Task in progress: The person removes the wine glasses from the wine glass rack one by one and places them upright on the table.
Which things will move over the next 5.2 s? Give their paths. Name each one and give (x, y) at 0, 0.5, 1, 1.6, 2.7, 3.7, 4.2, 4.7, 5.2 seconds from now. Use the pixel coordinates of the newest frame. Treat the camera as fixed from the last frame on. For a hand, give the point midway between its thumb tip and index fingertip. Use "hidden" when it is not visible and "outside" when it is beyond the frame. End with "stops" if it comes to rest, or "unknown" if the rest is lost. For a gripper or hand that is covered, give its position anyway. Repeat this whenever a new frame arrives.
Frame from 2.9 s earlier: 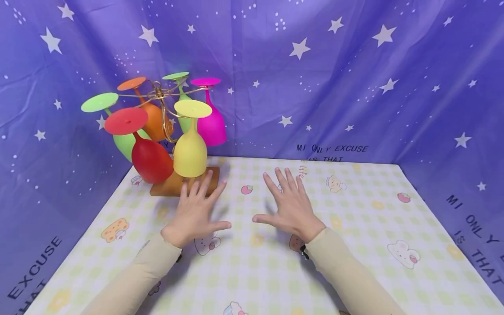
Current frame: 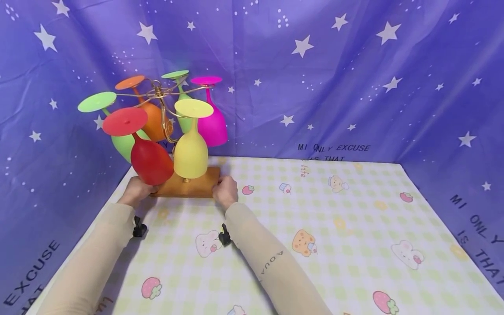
gold wine glass rack with wooden base: (176, 157) (176, 157) (185, 157) (207, 158) (240, 160) (265, 160) stops
yellow wine glass: (191, 147) (191, 147) (204, 147) (227, 148) (266, 152) (296, 156) stops
magenta wine glass: (213, 122) (212, 122) (222, 123) (246, 124) (280, 128) (306, 129) (307, 129) stops
right hand: (221, 189) (221, 190) (233, 189) (251, 192) (280, 195) (300, 196) (300, 196) (310, 186) (344, 146)

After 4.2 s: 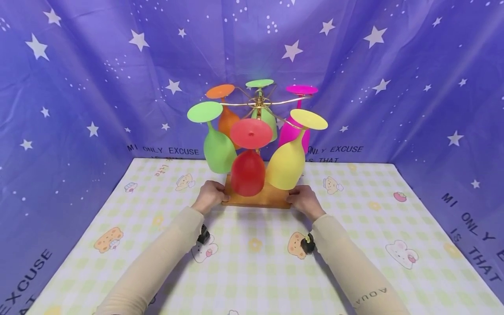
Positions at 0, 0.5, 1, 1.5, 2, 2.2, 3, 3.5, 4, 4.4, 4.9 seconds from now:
yellow wine glass: (289, 158) (289, 159) (289, 159) (289, 159) (290, 158) (287, 159) (292, 161) (283, 162) (287, 160) (291, 158) (303, 160)
right hand: (295, 198) (304, 188) (335, 147) (341, 125) (330, 127) (327, 128) (323, 127) (302, 123) (304, 114) (309, 113) (330, 114)

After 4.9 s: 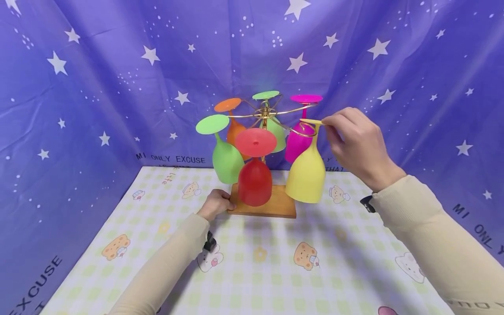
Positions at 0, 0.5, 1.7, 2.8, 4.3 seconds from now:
yellow wine glass: (308, 168) (320, 179) (301, 211) (275, 211) (218, 201)
left hand: (239, 204) (239, 204) (283, 230) (261, 219) (209, 203)
right hand: (334, 124) (354, 136) (344, 177) (322, 202) (307, 198)

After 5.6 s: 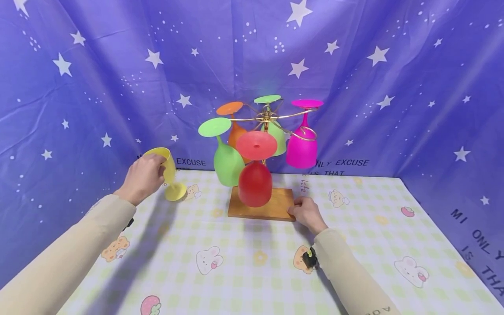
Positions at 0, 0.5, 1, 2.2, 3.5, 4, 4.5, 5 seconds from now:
yellow wine glass: (165, 171) (160, 169) (160, 168) (162, 168) (156, 166) stops
left hand: (168, 166) (161, 162) (161, 162) (167, 160) (222, 196) (233, 204) (239, 206) (238, 207)

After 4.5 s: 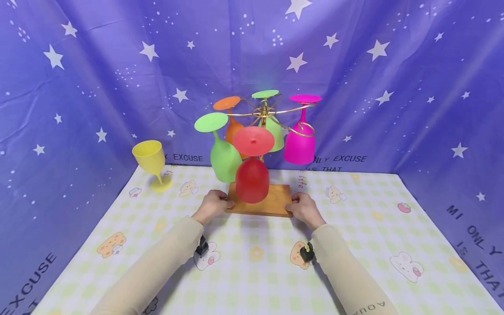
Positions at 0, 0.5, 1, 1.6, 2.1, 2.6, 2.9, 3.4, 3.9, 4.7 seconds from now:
magenta wine glass: (301, 137) (301, 137) (301, 137) (301, 137) (301, 137) (301, 137) (300, 137) (300, 137) (303, 140) (308, 152)
right hand: (296, 204) (297, 204) (296, 204) (322, 169) (352, 116) (335, 95) (326, 98) (322, 102) (323, 103) (334, 112)

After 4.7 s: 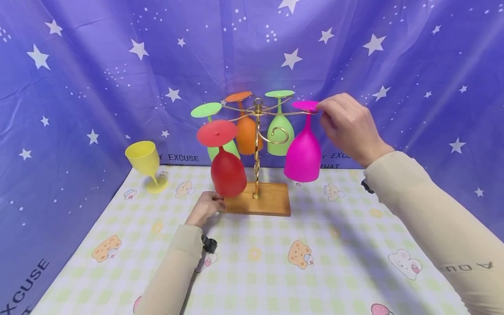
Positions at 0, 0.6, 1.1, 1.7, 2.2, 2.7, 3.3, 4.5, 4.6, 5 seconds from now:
magenta wine glass: (304, 151) (302, 160) (303, 165) (295, 162) (299, 159) (310, 159) (315, 168) (301, 202) (301, 203) (289, 207)
left hand: (230, 206) (231, 206) (231, 206) (231, 205) (231, 205) (231, 205) (231, 206) (237, 202) (239, 204) (261, 231)
right hand: (330, 109) (329, 118) (327, 119) (313, 114) (314, 111) (335, 108) (347, 122) (341, 166) (340, 168) (333, 177)

